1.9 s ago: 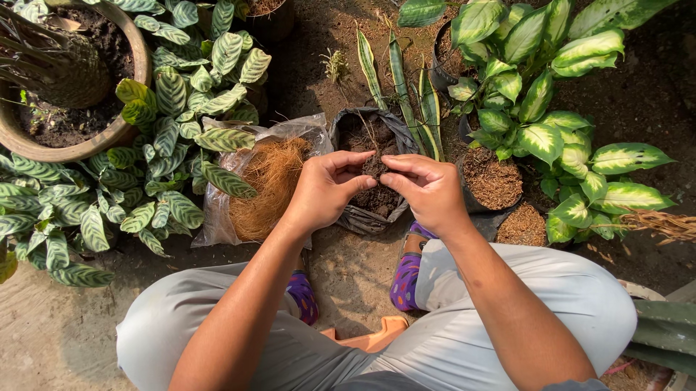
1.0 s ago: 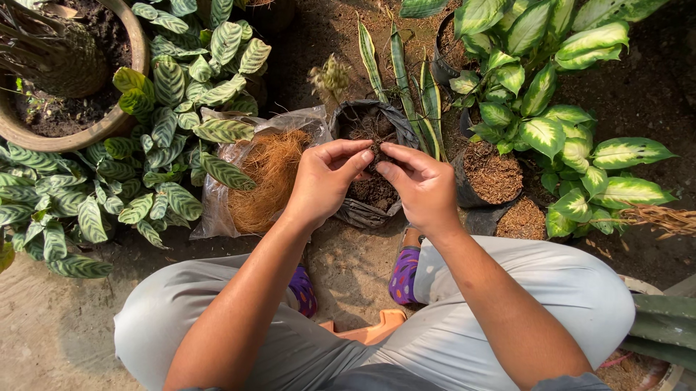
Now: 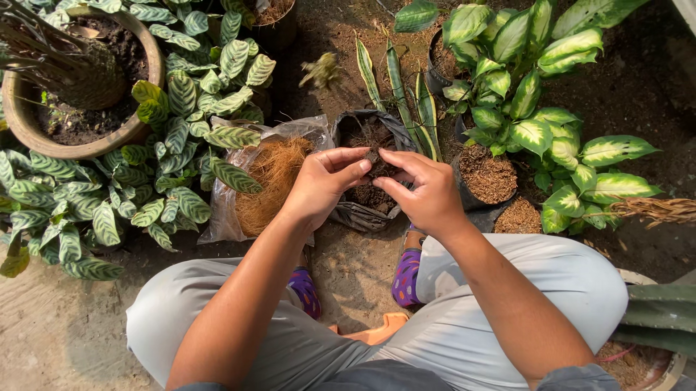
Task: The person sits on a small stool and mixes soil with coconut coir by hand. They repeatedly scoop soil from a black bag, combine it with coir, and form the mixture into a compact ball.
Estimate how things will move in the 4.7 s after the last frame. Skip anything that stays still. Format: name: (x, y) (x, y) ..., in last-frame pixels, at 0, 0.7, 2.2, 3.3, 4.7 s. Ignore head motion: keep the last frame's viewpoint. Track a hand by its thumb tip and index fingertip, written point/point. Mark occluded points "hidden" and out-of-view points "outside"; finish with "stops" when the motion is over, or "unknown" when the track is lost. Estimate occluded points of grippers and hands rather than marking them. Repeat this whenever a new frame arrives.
small plant with soil root ball: (373, 159) (374, 149) (384, 154) (347, 162) (348, 165)
left hand: (367, 163)/(370, 149) (369, 160)/(366, 138) (377, 164)/(381, 148) (347, 141)/(350, 177) (299, 134)/(360, 126)
right hand: (378, 180)/(381, 149) (388, 165)/(386, 144) (383, 170)/(389, 156) (419, 139)/(426, 120) (399, 149)/(404, 128)

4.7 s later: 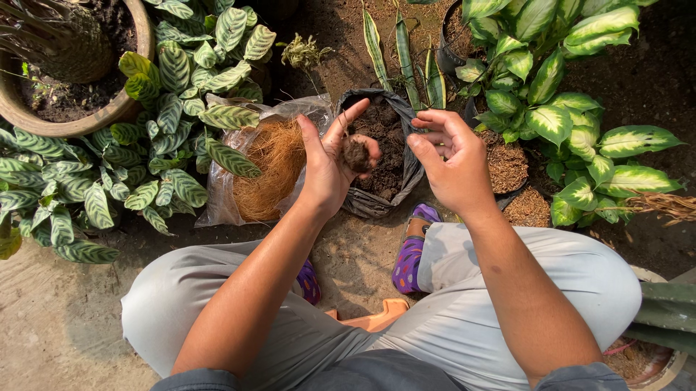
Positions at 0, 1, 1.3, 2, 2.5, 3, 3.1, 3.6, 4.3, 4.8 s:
small plant with soil root ball: (355, 154) (395, 140) (385, 136) (381, 141) (381, 135) (376, 140) (375, 138) (375, 139) (381, 133) (384, 142)
left hand: (302, 120)/(367, 110) (364, 139)/(388, 122) (374, 139)/(379, 117) (370, 134)/(381, 132) (370, 136)/(375, 124) (369, 144)/(374, 130) (363, 137)/(373, 129) (372, 139)/(374, 130) (370, 138)/(373, 122) (377, 156)/(376, 128)
right hand: (411, 138)/(417, 115) (395, 147)/(400, 128) (388, 157)/(391, 122) (388, 154)/(392, 130) (388, 150)/(391, 125) (379, 153)/(384, 135) (379, 152)/(384, 133) (378, 152)/(383, 133) (386, 150)/(390, 130) (396, 155)/(395, 140)

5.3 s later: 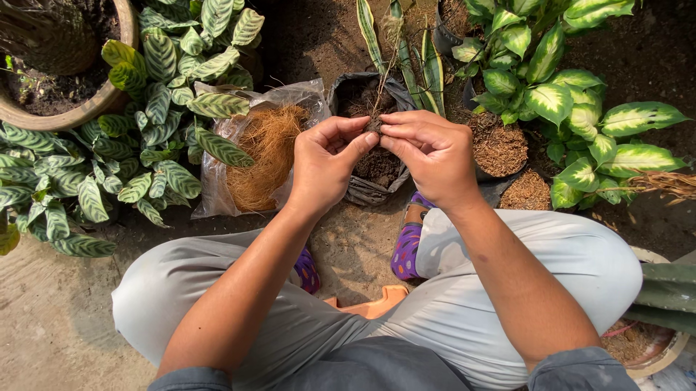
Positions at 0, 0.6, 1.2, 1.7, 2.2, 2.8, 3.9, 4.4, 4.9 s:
small plant with soil root ball: (373, 127) (371, 120) (326, 136) (311, 152) (311, 153) (314, 149) (339, 133) (364, 112) (364, 117)
clump of dark soil: hidden hidden hidden hidden hidden (372, 130) (416, 102) (377, 107) hidden
left hand: (371, 137)/(369, 121) (360, 124)/(361, 110) (332, 127)/(331, 120) (322, 146)/(321, 139) (322, 149)/(319, 139) (326, 144)/(324, 131) (341, 120)/(345, 113) (364, 117)/(365, 110) (353, 110)/(364, 105)
right hand: (383, 140)/(382, 128) (379, 133)/(384, 117) (398, 109)/(393, 99) (368, 131)/(370, 123) (357, 139)/(356, 126) (362, 137)/(368, 130) (412, 103)/(415, 86) (380, 121)/(380, 92) (367, 126)/(368, 109)

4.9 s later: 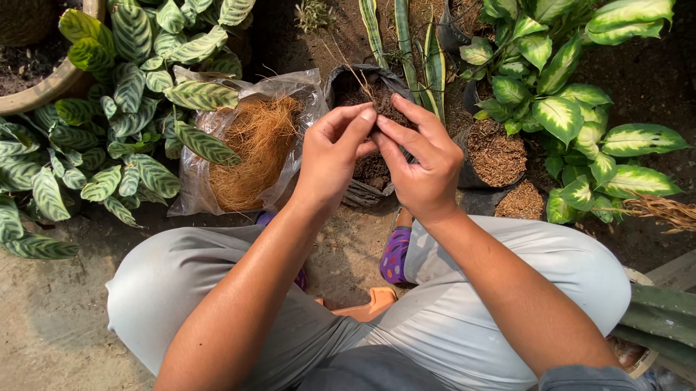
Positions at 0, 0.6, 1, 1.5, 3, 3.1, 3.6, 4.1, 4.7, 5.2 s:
small plant with soil root ball: (376, 122) (385, 119) (375, 119) (361, 129) (347, 120) (344, 119) (377, 98) (448, 109) (439, 120) (443, 126)
left hand: (364, 112)/(375, 106) (378, 125)/(380, 106) (356, 102)/(381, 79) (357, 108)/(383, 113) (342, 89)/(357, 130) (336, 86)/(355, 128) (343, 92)/(364, 67) (288, 64)/(270, 35) (370, 94)/(342, 52) (378, 97)/(349, 52)
right hand: (381, 133)/(385, 114) (382, 138)/(396, 118) (393, 136)/(407, 87) (378, 143)/(420, 70) (432, 116)/(464, 70) (434, 114)/(465, 71) (387, 124)/(394, 88) (457, 93)/(446, 68) (475, 65)/(434, 104) (506, 67)/(441, 120)

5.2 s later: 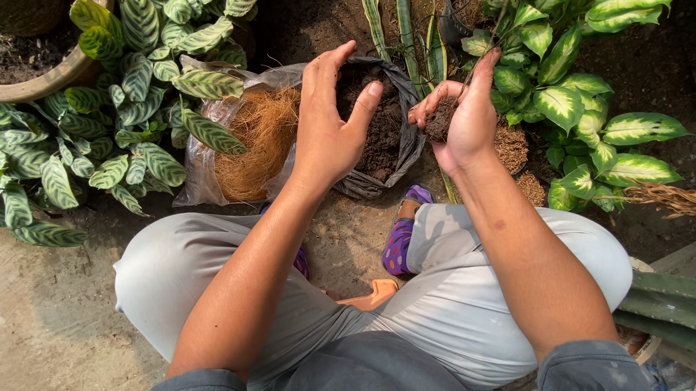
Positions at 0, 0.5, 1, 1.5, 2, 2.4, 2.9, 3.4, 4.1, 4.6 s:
small plant with soil root ball: (442, 117) (424, 121) (370, 113) (336, 103) (330, 98) (354, 101) (360, 99) (335, 108) (350, 117) (353, 121)
left hand: (378, 87)/(349, 42) (366, 93)/(390, 89) (305, 102)/(372, 78) (359, 79)/(361, 97) (345, 69)/(349, 99) (369, 78)/(372, 79) (377, 93)/(372, 50) (275, 62)/(352, 98) (284, 73)/(385, 64) (266, 93)/(385, 68)
right hand: (502, 58)/(440, 111) (498, 78)/(418, 108) (584, 46)/(493, 47) (502, 48)/(473, 52) (488, 50)/(468, 51) (486, 49)/(466, 51) (479, 52)/(465, 52) (470, 55)/(459, 53) (347, 182)/(358, 110) (362, 200)/(356, 125)

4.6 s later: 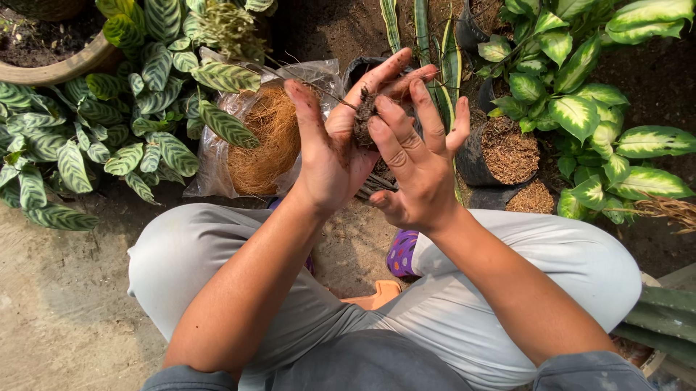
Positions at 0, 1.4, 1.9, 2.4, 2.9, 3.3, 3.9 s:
small plant with soil root ball: (369, 117) (384, 124) (382, 122) (392, 95) (394, 101) (409, 95) (419, 95)
left hand: (283, 87)/(402, 65) (299, 63)/(391, 65) (316, 83)/(384, 70) (342, 86)/(385, 60) (372, 113)/(389, 80) (334, 91)/(393, 74) (324, 92)/(401, 78)
right hand: (375, 196)/(371, 121) (374, 155)/(383, 102) (378, 142)/(383, 105) (399, 115)/(412, 83) (396, 120)/(401, 96) (406, 111)/(419, 88) (408, 115)/(424, 77)

